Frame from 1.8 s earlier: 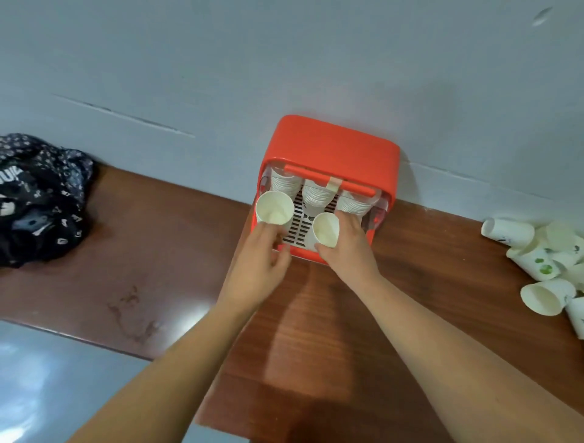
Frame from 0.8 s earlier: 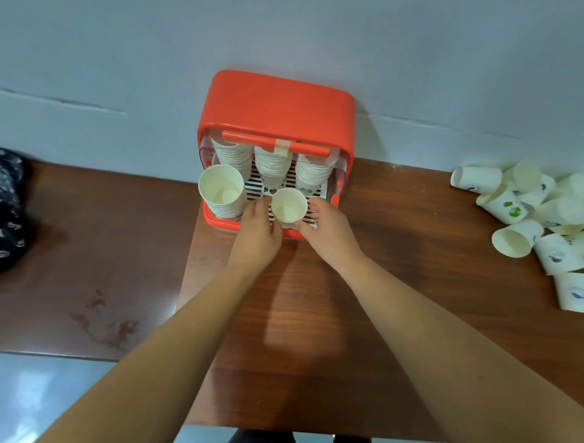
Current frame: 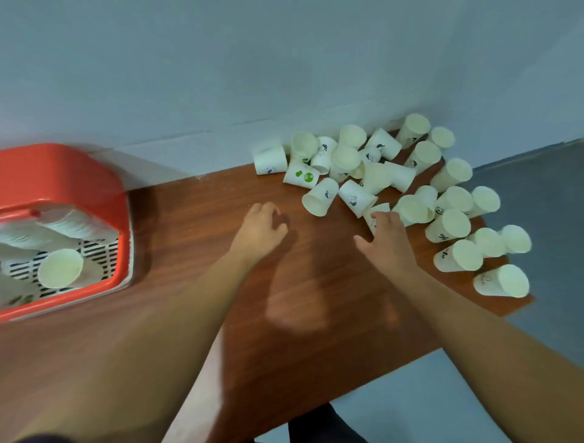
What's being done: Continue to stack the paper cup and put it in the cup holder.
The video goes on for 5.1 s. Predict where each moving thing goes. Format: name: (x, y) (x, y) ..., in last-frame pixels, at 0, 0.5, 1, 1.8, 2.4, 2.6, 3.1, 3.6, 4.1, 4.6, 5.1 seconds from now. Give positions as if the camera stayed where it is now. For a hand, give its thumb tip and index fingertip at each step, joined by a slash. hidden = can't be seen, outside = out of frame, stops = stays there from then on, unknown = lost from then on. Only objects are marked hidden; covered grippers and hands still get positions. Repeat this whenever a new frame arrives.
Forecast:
paper cup with cartoon print: (320, 196) (322, 194) (303, 205) (13, 268) (71, 266) (59, 273) (52, 278) hidden hidden hidden hidden
paper cup with cartoon print: (357, 197) (349, 195) (338, 200) (140, 229) (107, 240) (84, 263) (68, 269) (76, 270) (69, 271) stops
paper cup with green spots: (301, 174) (301, 174) (301, 174) (301, 174) (301, 174) (301, 174) (301, 174) (301, 174) (301, 174) (301, 174) (284, 178)
left hand: (284, 224)/(278, 214) (327, 202)/(303, 193) (308, 210)/(287, 199) (27, 269)/outside (86, 279)/(58, 251) (66, 287)/(40, 258) (36, 283)/(44, 265) (43, 280)/(44, 259) (96, 291)/(93, 277) (250, 179)/(245, 163) (264, 178)/(262, 156)
right hand: (356, 237)/(375, 218) (357, 201)/(370, 187) (347, 212)/(354, 193) (131, 255)/(140, 213) (85, 263)/(100, 229) (67, 284)/(67, 247) (46, 293)/(41, 241) (66, 291)/(65, 247) (175, 267)/(190, 235) (306, 188)/(316, 168) (287, 189)/(294, 168)

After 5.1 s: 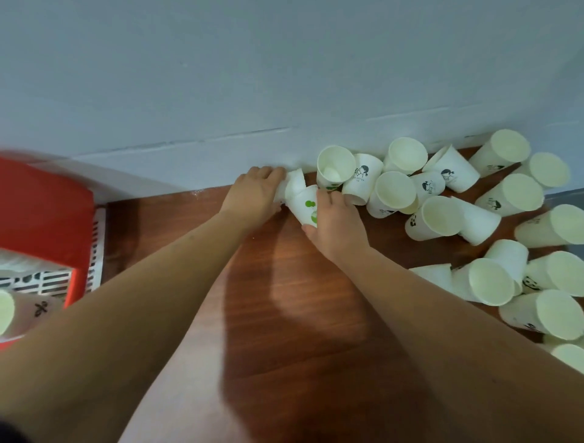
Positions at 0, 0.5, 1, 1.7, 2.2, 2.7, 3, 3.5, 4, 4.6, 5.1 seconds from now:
paper cup with blue logo: (290, 185) (178, 236) outside outside outside hidden hidden hidden hidden hidden hidden
paper cup with green spots: (305, 206) (238, 253) outside outside outside outside outside outside stops
paper cup with blue logo: (433, 277) (433, 277) (433, 277) (433, 277) (433, 277) (433, 277) (433, 277) (433, 277) (433, 277) (433, 277) (428, 296)
white paper cup with black mark: (566, 355) (566, 355) (566, 355) (566, 355) (566, 355) (566, 355) (566, 355) (566, 355) (566, 355) (566, 355) (521, 351)
left hand: (278, 204)/(279, 174) (189, 260)/(158, 198) outside outside outside outside outside outside (161, 374)/(168, 339) (466, 317)/(434, 301) (442, 283)/(409, 276)
right hand: (306, 224)/(319, 196) (227, 273)/(248, 206) outside outside outside outside outside outside/(10, 297) (354, 411)/(389, 365) outside (542, 384)/outside

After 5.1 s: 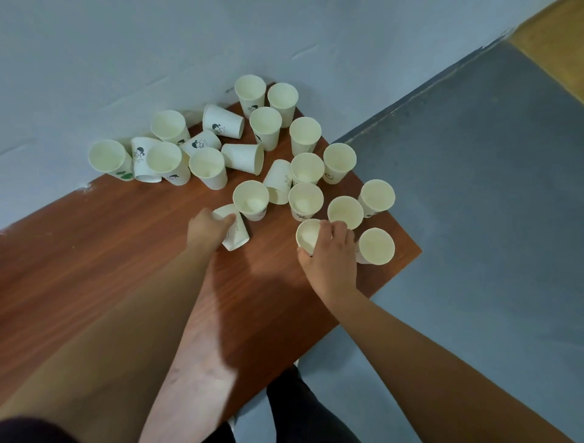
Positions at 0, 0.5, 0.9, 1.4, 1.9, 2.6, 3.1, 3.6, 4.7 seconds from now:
paper cup with blue logo: (232, 227) (173, 267) outside outside outside hidden hidden hidden hidden
white paper cup with black mark: (310, 236) (267, 254) (69, 296) outside outside outside outside outside hidden
paper cup with green print: (111, 160) (111, 160) (111, 160) (111, 160) (111, 160) (111, 160) (111, 160) (111, 160) (91, 165)
paper cup with black print: (168, 163) (168, 163) (168, 163) (168, 163) (168, 163) (168, 163) (168, 163) (168, 163) (148, 165)
left hand: (232, 213)/(215, 219) (175, 263)/(153, 246) outside outside outside outside outside outside (101, 172)/(68, 150)
right hand: (300, 251)/(325, 226) (250, 268)/(269, 238) (14, 346)/(39, 278) outside outside outside outside (66, 285)/(94, 245) (139, 177)/(145, 144)

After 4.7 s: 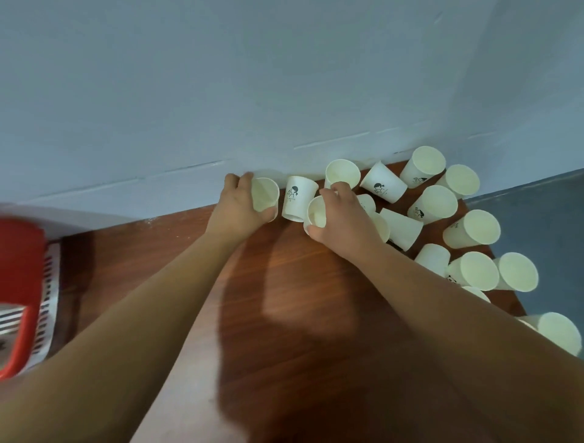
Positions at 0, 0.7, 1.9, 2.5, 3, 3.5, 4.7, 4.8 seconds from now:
paper cup with green print: (264, 195) outside outside hidden hidden hidden hidden hidden
paper cup with black print: (317, 213) (42, 354) outside outside outside outside stops
left hand: (274, 207)/(251, 175) outside outside outside outside outside (533, 377)/(550, 325) (526, 374)/(543, 327)
right hand: (308, 225)/(323, 192) (19, 379)/(45, 317) outside outside outside (84, 391)/(134, 340) (528, 416)/(568, 389) (525, 411)/(564, 383)

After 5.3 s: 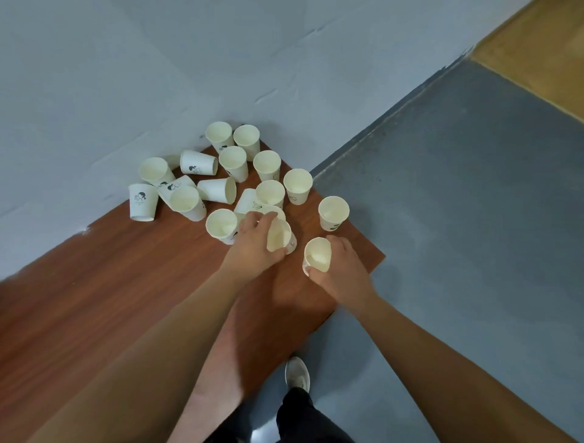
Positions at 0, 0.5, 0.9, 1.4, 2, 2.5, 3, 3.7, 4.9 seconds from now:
white paper cup: (280, 237) (17, 340) outside outside outside hidden hidden hidden hidden
paper cup with dark lettering: (317, 256) (133, 293) outside outside outside outside outside stops
paper cup with cartoon print: (142, 202) (142, 202) (142, 202) (142, 202) (142, 202) (142, 202) (142, 202) (142, 202) (133, 213)
paper cup with black print: (188, 203) (188, 203) (188, 203) (188, 203) (188, 203) (188, 203) (188, 203) (188, 203) (170, 209)
left hand: (284, 252)/(273, 213) (50, 341)/(10, 312) outside outside outside outside outside outside (136, 212)/(120, 203)
right hand: (306, 268)/(327, 236) (119, 314)/(140, 266) outside outside outside outside outside (36, 324)/(68, 288) (162, 216)/(167, 189)

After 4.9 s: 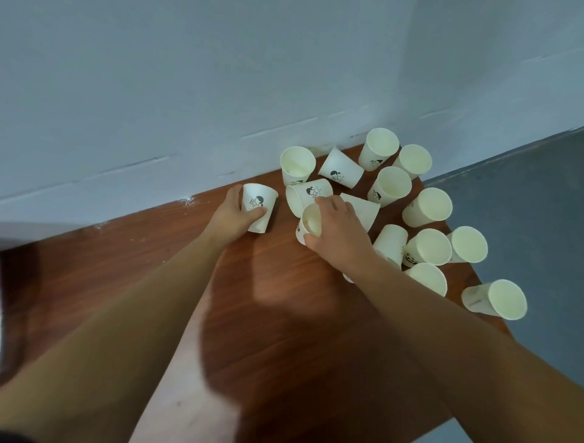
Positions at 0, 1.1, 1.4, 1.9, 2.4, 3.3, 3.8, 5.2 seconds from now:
paper cup with cartoon print: (258, 206) outside outside outside outside hidden hidden hidden
paper cup with black print: (310, 223) outside outside outside outside outside outside hidden
white paper cup: (368, 261) (368, 261) (368, 261) (368, 261) (368, 261) (368, 261) (368, 261) (342, 279)
white paper cup with black mark: (426, 279) (426, 279) (426, 279) (426, 279) (426, 279) (426, 279) (426, 279) (396, 288)
left hand: (265, 209)/(244, 186) outside outside outside outside outside (28, 409)/(17, 383) (371, 308)/(349, 262)
right hand: (305, 232)/(318, 199) outside outside outside outside outside (195, 382)/(240, 338) (406, 313)/(428, 281)

